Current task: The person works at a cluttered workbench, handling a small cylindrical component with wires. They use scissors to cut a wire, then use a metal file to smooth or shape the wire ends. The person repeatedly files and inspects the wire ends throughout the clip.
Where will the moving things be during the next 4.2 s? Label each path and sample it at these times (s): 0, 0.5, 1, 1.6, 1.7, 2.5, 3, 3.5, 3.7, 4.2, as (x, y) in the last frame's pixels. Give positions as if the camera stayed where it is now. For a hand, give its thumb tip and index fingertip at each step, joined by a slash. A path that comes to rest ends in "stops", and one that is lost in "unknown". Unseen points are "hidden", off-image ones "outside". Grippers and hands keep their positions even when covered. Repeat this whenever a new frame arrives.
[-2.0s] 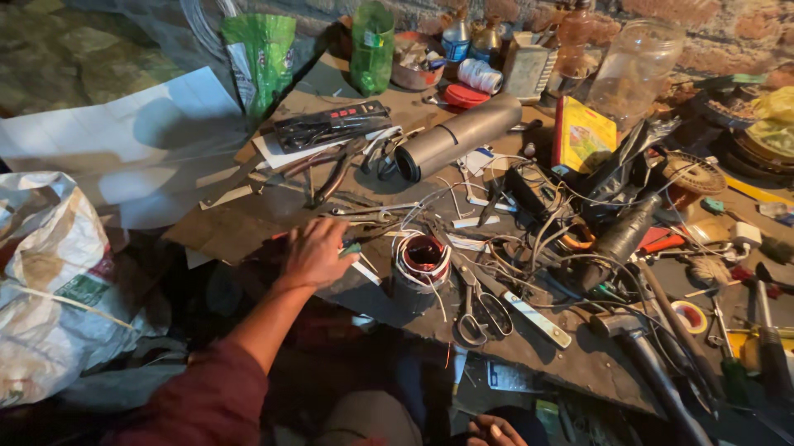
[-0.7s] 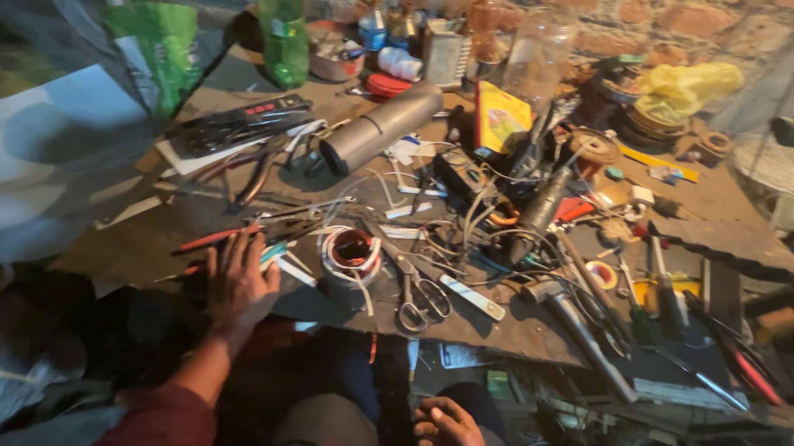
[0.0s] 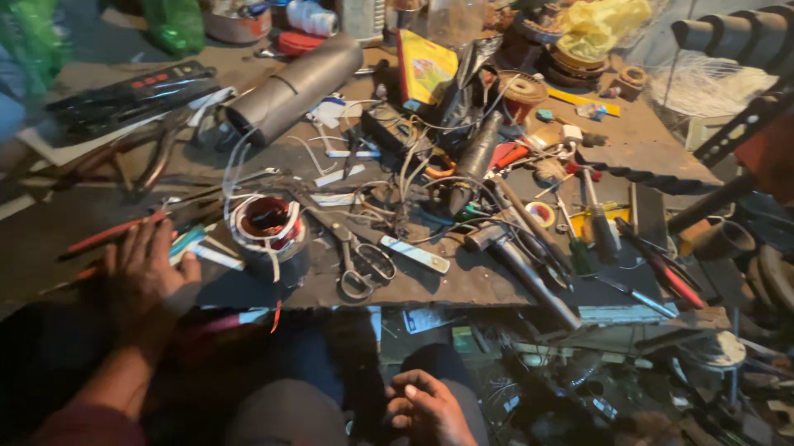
flat metal file with pale handle: (382, 240) (377, 245) (416, 193) (403, 336) (396, 341) (410, 334) (321, 320) (374, 307) (394, 302) (342, 313)
left hand: (187, 258)/(164, 221) (179, 263)/(153, 229) (174, 263)/(149, 228) (384, 377)/(387, 353) (395, 372)/(402, 362) (290, 389)/(286, 374) (267, 377)/(261, 358) (264, 334)/(294, 300) (272, 331)/(296, 306) (280, 333)/(292, 313)
right hand: (409, 388)/(397, 382) (395, 269)/(397, 238) (446, 233)/(455, 219) (422, 395)/(426, 379) (409, 392)/(412, 379) (409, 373)/(411, 331) (302, 342)/(298, 304) (390, 382)/(379, 341) (378, 325)/(379, 288) (312, 337)/(277, 317)

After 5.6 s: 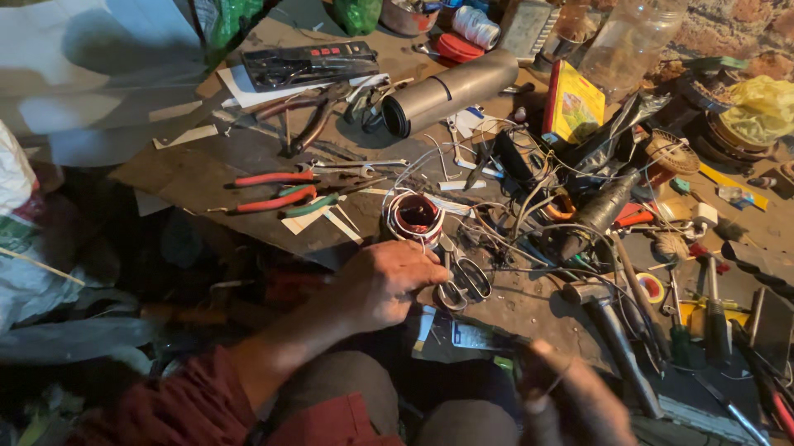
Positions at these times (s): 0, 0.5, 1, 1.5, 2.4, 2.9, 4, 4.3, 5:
flat metal file with pale handle: (546, 378) (532, 291) (545, 373) (468, 302) (457, 434) (525, 401) (407, 358) (415, 365) (411, 332)
white lead wire of the cylindrical motor coil: (426, 254) (439, 267) (437, 272) (437, 278) (438, 291) (438, 291) (374, 297) (378, 296) (406, 294)
left hand: (423, 290)/(445, 277) (408, 290)/(447, 288) (401, 277)/(441, 275) (416, 276)/(443, 267) (458, 440)/(454, 427) (455, 380)/(450, 352) (338, 351)/(339, 363) (333, 348)/(333, 354) (369, 395)/(380, 373)
right hand: (509, 368)/(520, 324) (458, 313)/(438, 288) (474, 380)/(496, 374) (444, 296)/(459, 267) (471, 438)/(462, 404) (518, 432)/(513, 402) (402, 377)/(420, 375) (413, 386)/(413, 366) (397, 348)/(387, 296)

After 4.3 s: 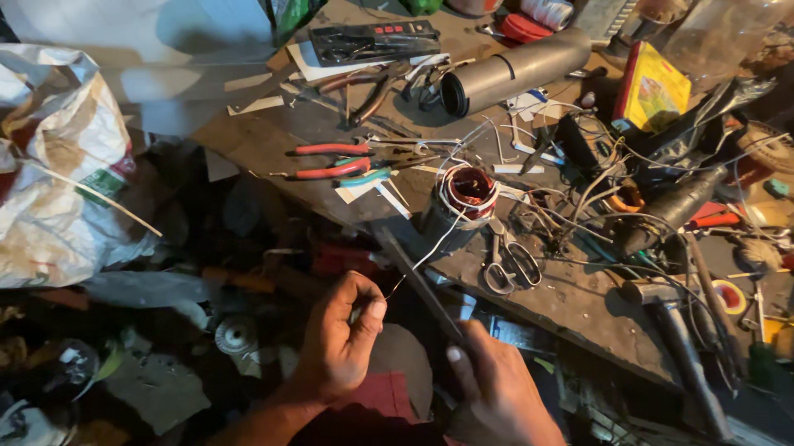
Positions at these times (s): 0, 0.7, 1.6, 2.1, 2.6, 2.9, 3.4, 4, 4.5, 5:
flat metal file with pale handle: (455, 334) (455, 294) (628, 330) (507, 357) (505, 306) (515, 289) (532, 378) (503, 279) (524, 303) (492, 286)
white lead wire of the cylindrical motor coil: (424, 258) (454, 252) (486, 218) (489, 225) (478, 219) (476, 220) (474, 221) (471, 221) (467, 221) (462, 222)
left hand: (379, 302)/(378, 309) (411, 347)/(423, 326) (480, 231)/(484, 220) (487, 239)/(492, 229) (484, 260)/(495, 244) (476, 261)/(490, 244) (483, 246)/(491, 232) (477, 250)/(482, 242) (473, 244)/(484, 230) (472, 255)/(470, 244)
right hand: (452, 355)/(454, 336) (440, 310)/(434, 255) (612, 292)/(603, 249) (493, 359)/(498, 311) (502, 300)/(506, 258) (497, 288)/(506, 254) (503, 369)/(514, 323) (488, 276)/(499, 245) (534, 288)/(545, 257) (482, 268)/(500, 238)

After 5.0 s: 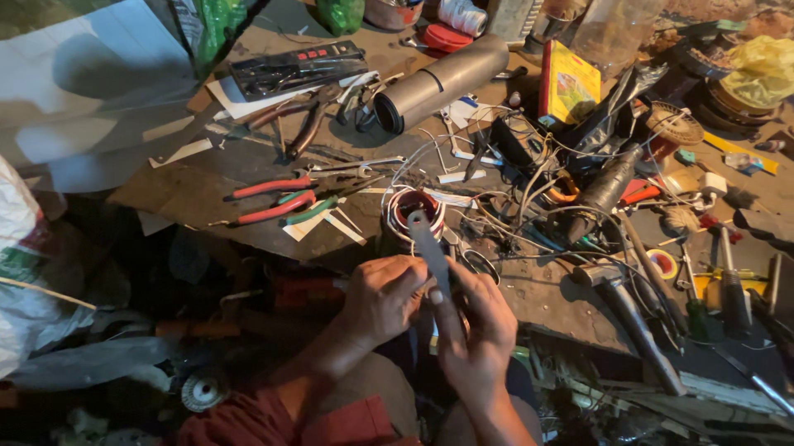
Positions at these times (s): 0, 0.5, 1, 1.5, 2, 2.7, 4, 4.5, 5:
flat metal file with pale handle: (450, 316) (477, 299) (504, 281) (516, 324) (457, 299) (472, 345) (488, 292) (450, 358) (441, 304)
white lead wire of the cylindrical motor coil: (413, 251) (430, 253) (451, 271) (427, 251) (427, 250) (426, 249) hidden (420, 237) (415, 241)
left hand: (428, 283)/(424, 273) (429, 287)/(446, 276) (406, 277)/(442, 275) (414, 268)/(430, 254) (422, 278)/(438, 263) (426, 261)/(432, 253) (424, 258)/(430, 252) (427, 258)/(430, 248) (429, 265)/(425, 261)
right hand: (439, 298)/(452, 265) (517, 320)/(540, 274) (468, 310)/(441, 286) (503, 315)/(521, 284) (446, 295)/(458, 268) (444, 325)/(446, 312) (466, 286)/(473, 261) (436, 338)/(455, 312) (439, 273)/(441, 262)

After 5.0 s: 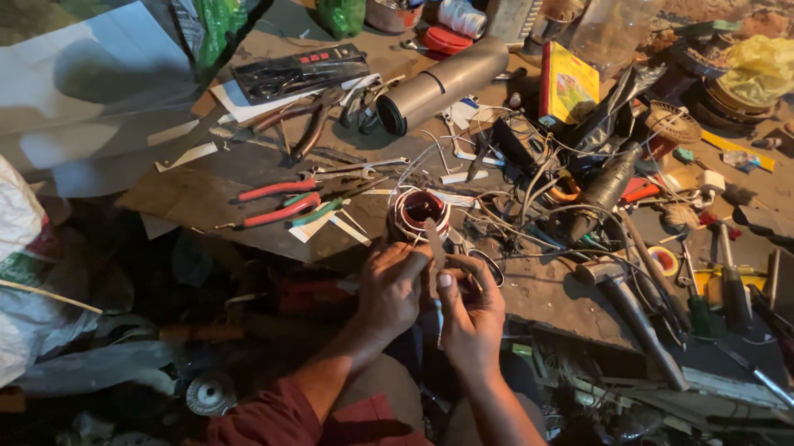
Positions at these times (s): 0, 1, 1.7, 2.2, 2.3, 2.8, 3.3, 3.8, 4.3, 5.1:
flat metal file with pale handle: (444, 304) (451, 315) (469, 302) (484, 291) (483, 296) (533, 375) (502, 378) (465, 359) (459, 339) (516, 376)
white lead wire of the cylindrical motor coil: (417, 242) (416, 244) (420, 244) (422, 246) (422, 246) (420, 247) (408, 278) (404, 294) (418, 293) (413, 265)
left hand: (432, 265)/(428, 261) (429, 269)/(431, 260) (429, 270)/(431, 260) (418, 277)/(433, 260) (420, 276)/(433, 261) (438, 289)/(439, 265) (391, 304)/(388, 296) (383, 339)/(390, 344) (406, 356)/(418, 358) (425, 293)/(426, 291)
right hand: (442, 272)/(443, 261) (449, 278)/(453, 251) (513, 322)/(528, 291) (437, 287)/(442, 249) (438, 290)/(440, 252) (541, 343)/(532, 311) (500, 352)/(495, 335) (463, 328)/(472, 308) (416, 334)/(423, 313) (489, 347)/(503, 343)

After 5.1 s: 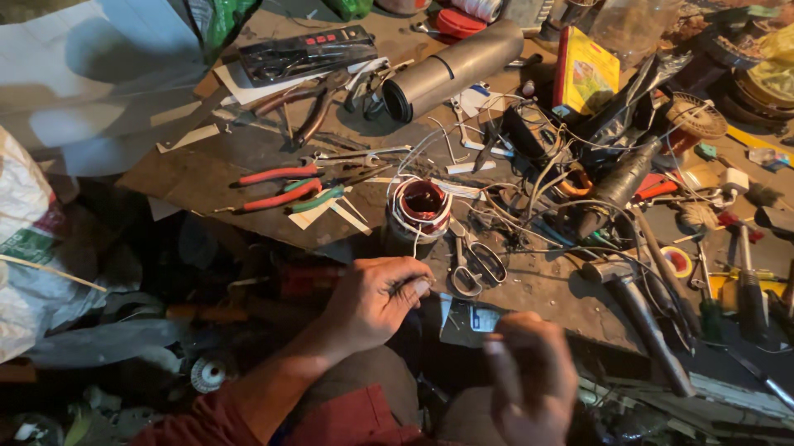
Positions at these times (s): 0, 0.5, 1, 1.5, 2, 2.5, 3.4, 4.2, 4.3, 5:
flat metal file with pale handle: (515, 372) (465, 324) (520, 329) (470, 357) (474, 332) (479, 304) (483, 288) (447, 322) (433, 316) (516, 353)
left hand: (427, 282)/(428, 281) (423, 285)/(430, 276) (431, 283)/(436, 275) (438, 277)/(439, 262) (418, 277)/(425, 267) (406, 278)/(425, 268) (403, 276)/(423, 265) (419, 269)/(424, 256) (422, 270)/(425, 257) (411, 271)/(427, 258)
right hand: (489, 341)/(504, 337) (449, 313)/(456, 286) (481, 325)/(493, 295) (464, 341)/(476, 314) (569, 326)/(572, 303) (441, 304)/(450, 281) (433, 299)/(436, 275) (439, 292)/(469, 265) (423, 292)/(448, 265) (485, 324)/(511, 289)

